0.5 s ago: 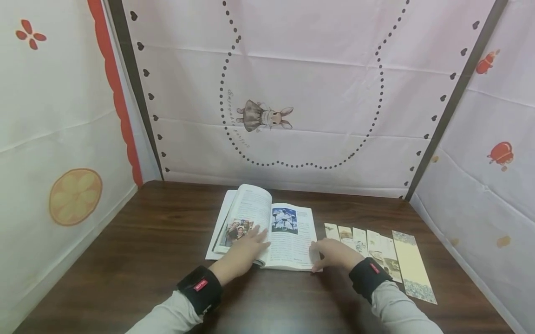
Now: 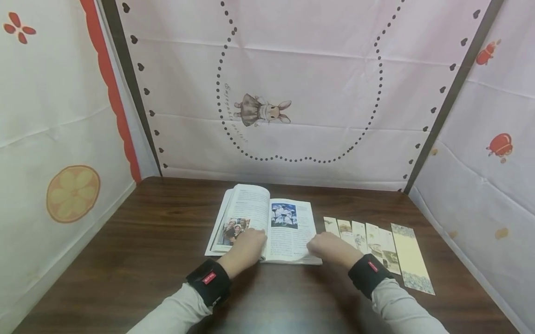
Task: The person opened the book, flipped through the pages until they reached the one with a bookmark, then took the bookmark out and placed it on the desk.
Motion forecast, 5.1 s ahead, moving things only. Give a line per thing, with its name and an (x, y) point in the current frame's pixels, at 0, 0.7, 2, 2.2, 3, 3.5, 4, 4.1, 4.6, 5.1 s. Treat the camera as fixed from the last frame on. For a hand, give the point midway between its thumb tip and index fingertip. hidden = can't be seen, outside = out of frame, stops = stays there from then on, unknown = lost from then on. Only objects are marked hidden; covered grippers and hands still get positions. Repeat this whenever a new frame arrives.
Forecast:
left hand: (251, 242) (249, 243) (249, 240) (249, 241) (258, 251) (256, 239) (247, 224) (241, 220) (243, 218) (249, 250)
right hand: (304, 251) (300, 248) (300, 248) (299, 256) (291, 228) (270, 213) (295, 251) stops

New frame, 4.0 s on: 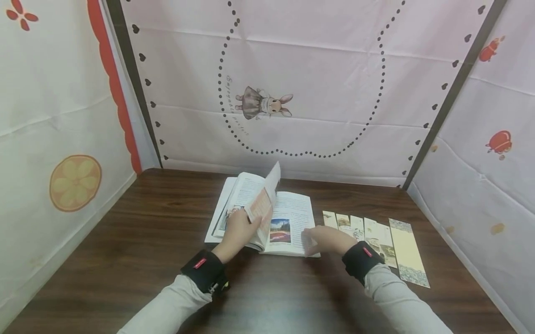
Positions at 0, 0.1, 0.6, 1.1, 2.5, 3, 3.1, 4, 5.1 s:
left hand: (247, 217) (242, 212) (244, 211) (248, 242) (256, 234) (252, 228) (251, 225) (249, 229) (251, 235)
right hand: (294, 244) (294, 248) (297, 249) (295, 247) (272, 205) (287, 227) (289, 236) (286, 238) (271, 221)

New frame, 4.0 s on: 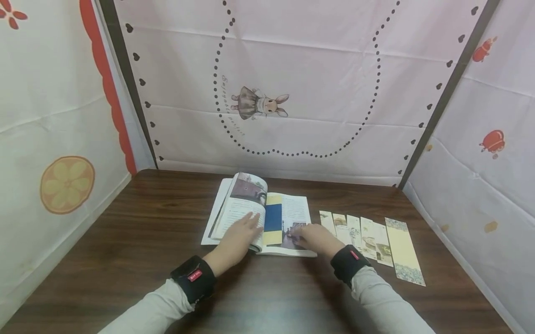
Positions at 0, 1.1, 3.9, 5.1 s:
yellow and blue bookmark: (273, 218) (270, 218) hidden (418, 262)
left hand: (246, 229) (248, 236) (245, 237) (244, 243)
right hand: (282, 238) (267, 221) unknown

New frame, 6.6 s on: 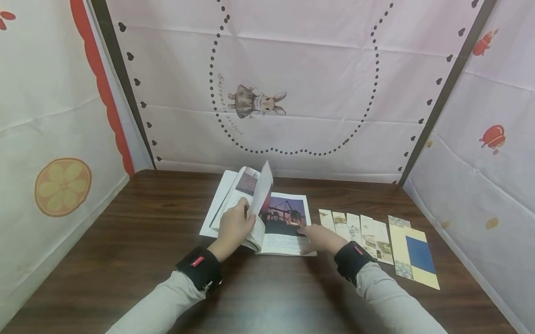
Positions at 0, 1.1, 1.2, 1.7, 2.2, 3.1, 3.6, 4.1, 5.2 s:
left hand: (242, 211) (244, 239) (243, 239) (245, 237) (243, 239) (256, 229) (256, 231) (238, 220) (248, 231)
right hand: (288, 241) (288, 243) (288, 243) (293, 245) (294, 246) (285, 221) (272, 208) (288, 222) (292, 248)

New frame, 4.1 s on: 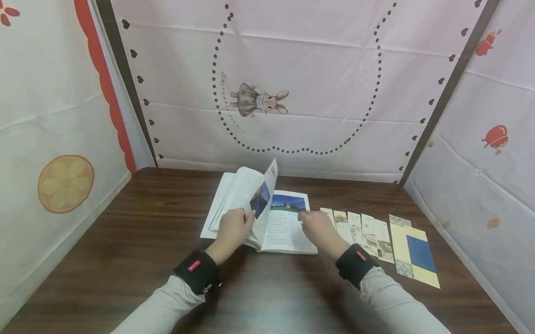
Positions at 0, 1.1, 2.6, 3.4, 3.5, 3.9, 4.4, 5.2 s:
left hand: (240, 218) (250, 229) (262, 239) (253, 206) (257, 207) (263, 228) (253, 232) (256, 237)
right hand: (289, 221) (293, 247) (283, 214) (288, 233) (288, 238) (289, 240) (289, 237) (270, 210)

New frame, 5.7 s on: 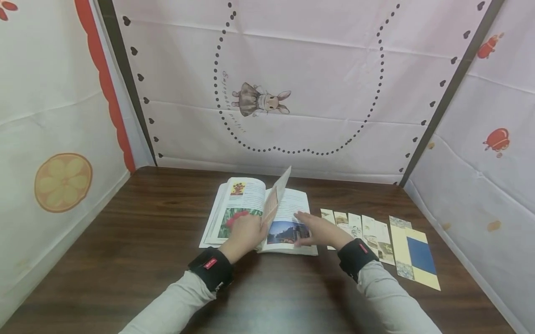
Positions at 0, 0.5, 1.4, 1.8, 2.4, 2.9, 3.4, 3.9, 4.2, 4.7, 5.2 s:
left hand: (251, 227) (235, 207) (247, 224) (255, 227) (254, 228) (247, 211) (250, 221) (246, 224) stops
right hand: (284, 227) (287, 239) (294, 236) (292, 219) (285, 207) (285, 238) (286, 239) (278, 228) (272, 219) (275, 218) unknown

